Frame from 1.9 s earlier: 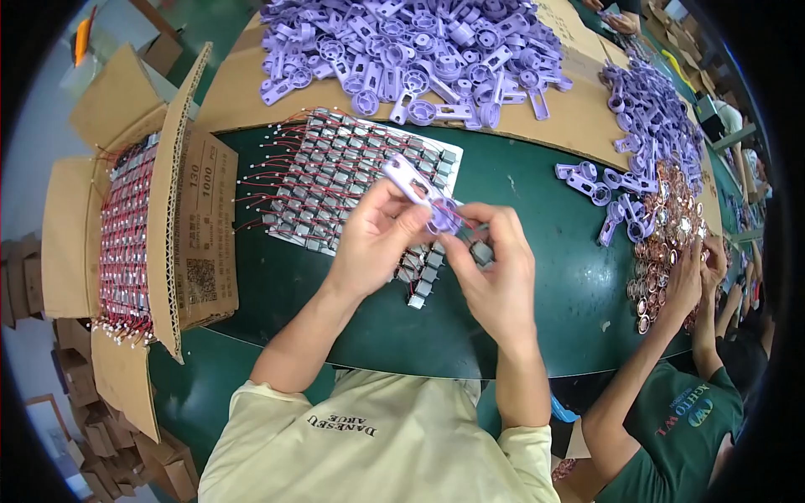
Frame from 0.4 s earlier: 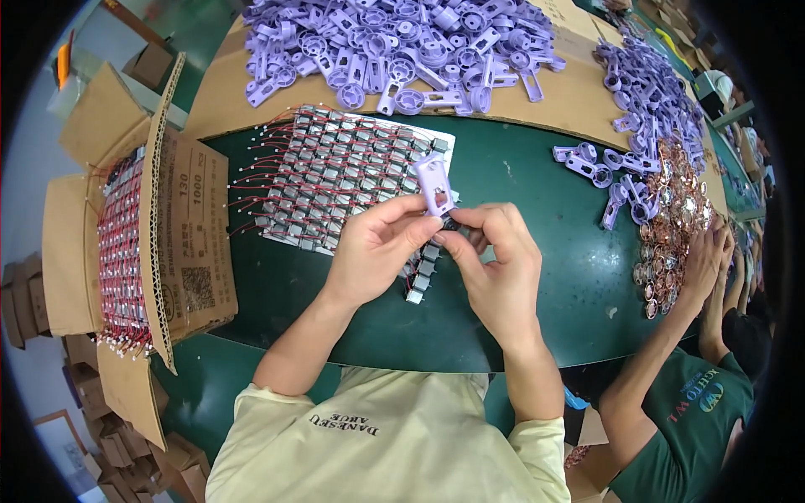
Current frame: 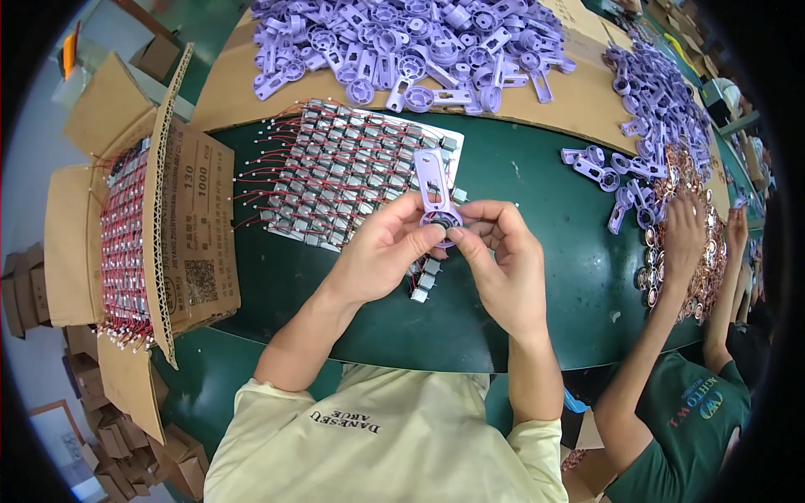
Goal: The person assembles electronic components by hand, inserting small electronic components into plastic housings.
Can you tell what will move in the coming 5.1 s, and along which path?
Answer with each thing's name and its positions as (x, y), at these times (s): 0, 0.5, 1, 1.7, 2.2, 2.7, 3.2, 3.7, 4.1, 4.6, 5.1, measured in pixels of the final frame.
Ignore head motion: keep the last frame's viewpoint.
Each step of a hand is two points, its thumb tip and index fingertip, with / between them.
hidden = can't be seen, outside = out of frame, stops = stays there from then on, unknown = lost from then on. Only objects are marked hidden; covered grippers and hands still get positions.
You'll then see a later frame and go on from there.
purple plastic housing: (435, 199) (427, 190) (452, 194) (453, 202) (558, 171) hidden hidden hidden hidden hidden hidden
purple plastic housing: (436, 98) (436, 98) (436, 98) (436, 98) (436, 98) (426, 101) (403, 169) (420, 176) (424, 169) (434, 180) (433, 186)
small wired motor: (441, 226) (435, 222) (460, 221) hidden hidden hidden hidden hidden hidden hidden hidden
small wired motor: hidden hidden hidden hidden hidden hidden (454, 199) (502, 209) (494, 220) (482, 236) (482, 237)
left hand: (441, 238)/(451, 206) (436, 225)/(442, 196) (446, 240)/(455, 204) (442, 241)/(449, 206) (470, 150)/(471, 129) (441, 139)/(413, 101) (402, 176)/(413, 183) (418, 192)/(435, 177) (424, 193)/(426, 169) (428, 200)/(435, 179) (433, 209)/(438, 184)
right hand: (456, 234)/(463, 211) (451, 230)/(460, 209) (463, 218)/(466, 196) (458, 220)/(462, 203) (565, 190)/(574, 186) (467, 192)/(468, 188) (455, 171)/(459, 175) (470, 189)/(476, 185) (454, 221)/(460, 210) (456, 215)/(469, 213) (456, 217)/(467, 214)

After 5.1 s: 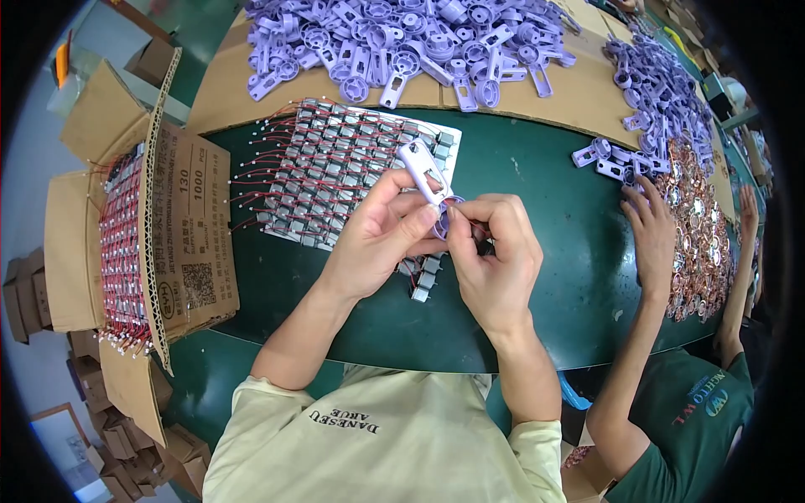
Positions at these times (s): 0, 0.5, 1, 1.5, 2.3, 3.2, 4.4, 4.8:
purple plastic housing: (429, 185) (434, 193) (410, 174) (412, 173) (428, 194) (453, 207) (599, 153) (599, 153)
purple plastic housing: (398, 82) (398, 82) (398, 82) (398, 82) (398, 82) (398, 82) hidden (401, 100)
small wired motor: (481, 236) (483, 238) (489, 234) (494, 229) (459, 226) (471, 228) hidden hidden
left hand: (429, 208)/(435, 182) (440, 219)/(443, 191) (416, 190)/(415, 176) (416, 191)/(414, 170) (447, 225)/(451, 195) (458, 245)/(459, 217) (402, 98)/(381, 86) (396, 101)/(385, 88)
right hand: (454, 216)/(465, 213) (456, 219)/(467, 216) (459, 256)/(458, 234) (479, 233)/(488, 215) (461, 247)/(470, 221) (472, 220)/(473, 201) (504, 187)/(508, 175) (425, 185)/(431, 176)

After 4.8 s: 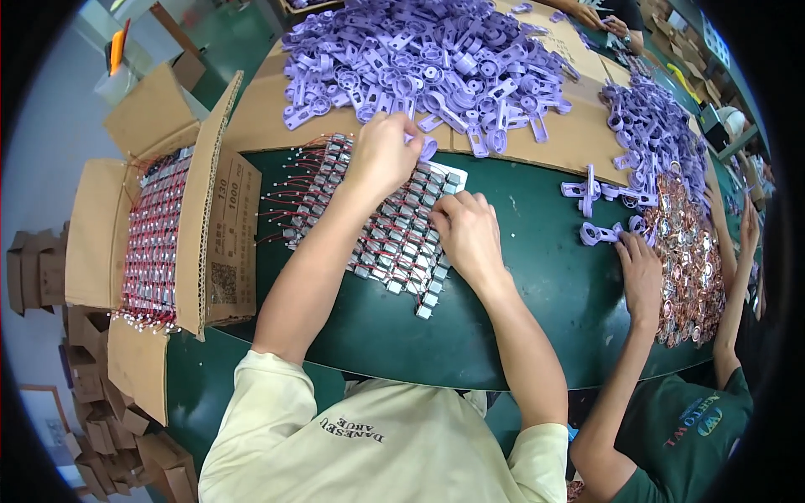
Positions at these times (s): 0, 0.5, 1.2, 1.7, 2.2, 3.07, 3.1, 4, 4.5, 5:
purple plastic housing: (420, 142) (418, 197) (413, 207) (414, 206) (420, 208) (422, 208) (422, 208) (418, 204) (418, 203) (424, 208)
small wired motor: hidden hidden hidden hidden hidden hidden hidden (471, 269) (489, 250) (470, 261)
left hand: (416, 143)/(407, 131) (411, 203)/(405, 178) (416, 209)/(424, 211) (412, 212)/(422, 206) (424, 220)/(430, 213) (425, 222)/(431, 213) (426, 224)/(432, 213) (416, 210)/(423, 207) (417, 207)/(424, 206) (426, 217)/(428, 205)
right hand: (436, 218)/(442, 211) (454, 218)/(463, 217) (439, 240)/(451, 237) (440, 238)/(448, 238) (449, 234)/(455, 234) (446, 235)/(450, 232) (446, 235)/(450, 232) (446, 262)/(468, 233) (475, 259)/(483, 237) (461, 269)/(471, 253)

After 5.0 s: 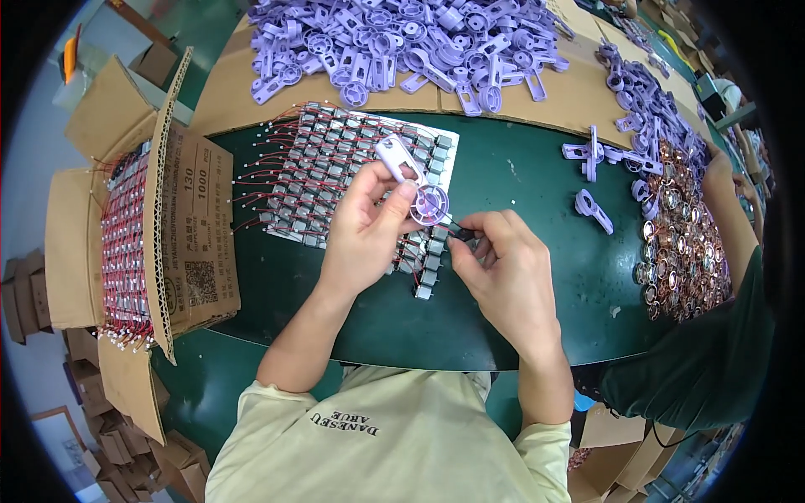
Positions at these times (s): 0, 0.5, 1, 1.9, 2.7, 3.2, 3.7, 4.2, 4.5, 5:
purple plastic housing: (411, 180) (423, 177) (423, 173) (444, 184) (452, 179) (436, 177) (445, 183) (439, 187) (424, 183) (432, 186)
small wired motor: (467, 235) (462, 237) (473, 232) (494, 256) (477, 239) (466, 227) (466, 219) (454, 222) (440, 211) (440, 212)
left hand: (413, 189)/(414, 175) (418, 192)/(426, 175) (423, 196)/(427, 166) (444, 221)/(444, 185) (448, 219)/(445, 204) (432, 207)/(430, 184) (439, 222)/(439, 196) (446, 223)/(447, 196) (435, 218)/(437, 183) (441, 211)/(443, 186)
right hand: (457, 246)/(467, 226) (452, 250)/(464, 229) (461, 243)/(474, 213) (466, 235)/(480, 238) (470, 230)/(478, 220) (456, 238)/(477, 220) (459, 238)/(476, 214) (462, 240)/(473, 216) (462, 224)/(470, 198) (457, 216)/(457, 200)

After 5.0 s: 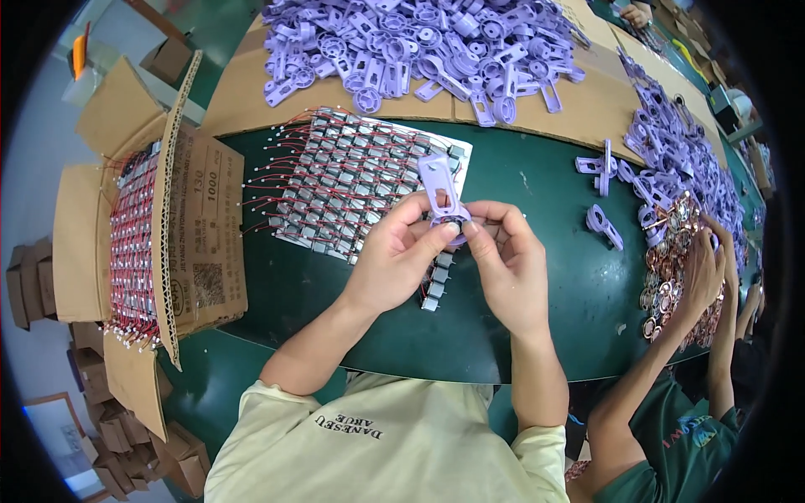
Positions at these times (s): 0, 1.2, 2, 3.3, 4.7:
purple plastic housing: (443, 197) (465, 194) (573, 166) stops
purple plastic housing: hidden hidden (372, 112) (426, 187) (413, 187)
small wired motor: (449, 225) (472, 224) hidden hidden hidden
left hand: (451, 225)/(453, 199) (458, 238)/(469, 201) (381, 136)/(366, 124) (429, 214)/(428, 180) (417, 203)/(415, 179)
right hand: (466, 230)/(466, 213) (472, 219)/(479, 208) (439, 223)/(445, 211) (452, 219)/(458, 221) (471, 240)/(481, 219)

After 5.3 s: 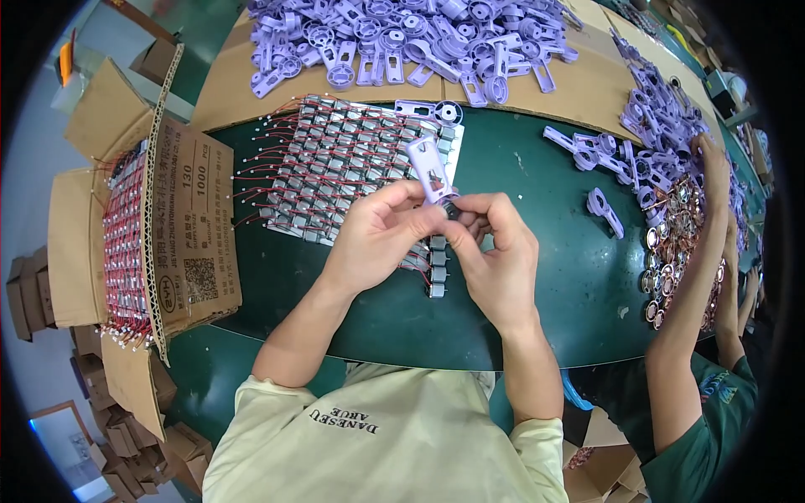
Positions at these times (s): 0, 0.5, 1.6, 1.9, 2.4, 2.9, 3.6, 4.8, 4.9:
purple plastic housing: (431, 175) (432, 180) (446, 193) (513, 171) (570, 167) stops
purple plastic housing: (429, 111) (429, 111) (429, 111) (429, 111) (441, 93) (401, 148) (430, 168) (409, 165) (407, 164)
small wired motor: hidden hidden hidden hidden hidden (430, 201) (481, 224) (466, 219) (469, 220)
left hand: (436, 214)/(441, 196) (437, 213)/(447, 186) (452, 226)/(442, 200) (445, 181)/(443, 147) (462, 104)/(438, 83) (385, 163)/(386, 154) (426, 200)/(428, 162) (416, 189)/(410, 169) (414, 187)/(408, 167)
right hand: (449, 227)/(462, 201) (457, 213)/(460, 195) (441, 214)/(455, 204) (519, 192)/(522, 184) (446, 221)/(450, 204) (437, 195)/(435, 198) (451, 199)/(460, 200) (457, 227)/(465, 205) (456, 234)/(460, 210)

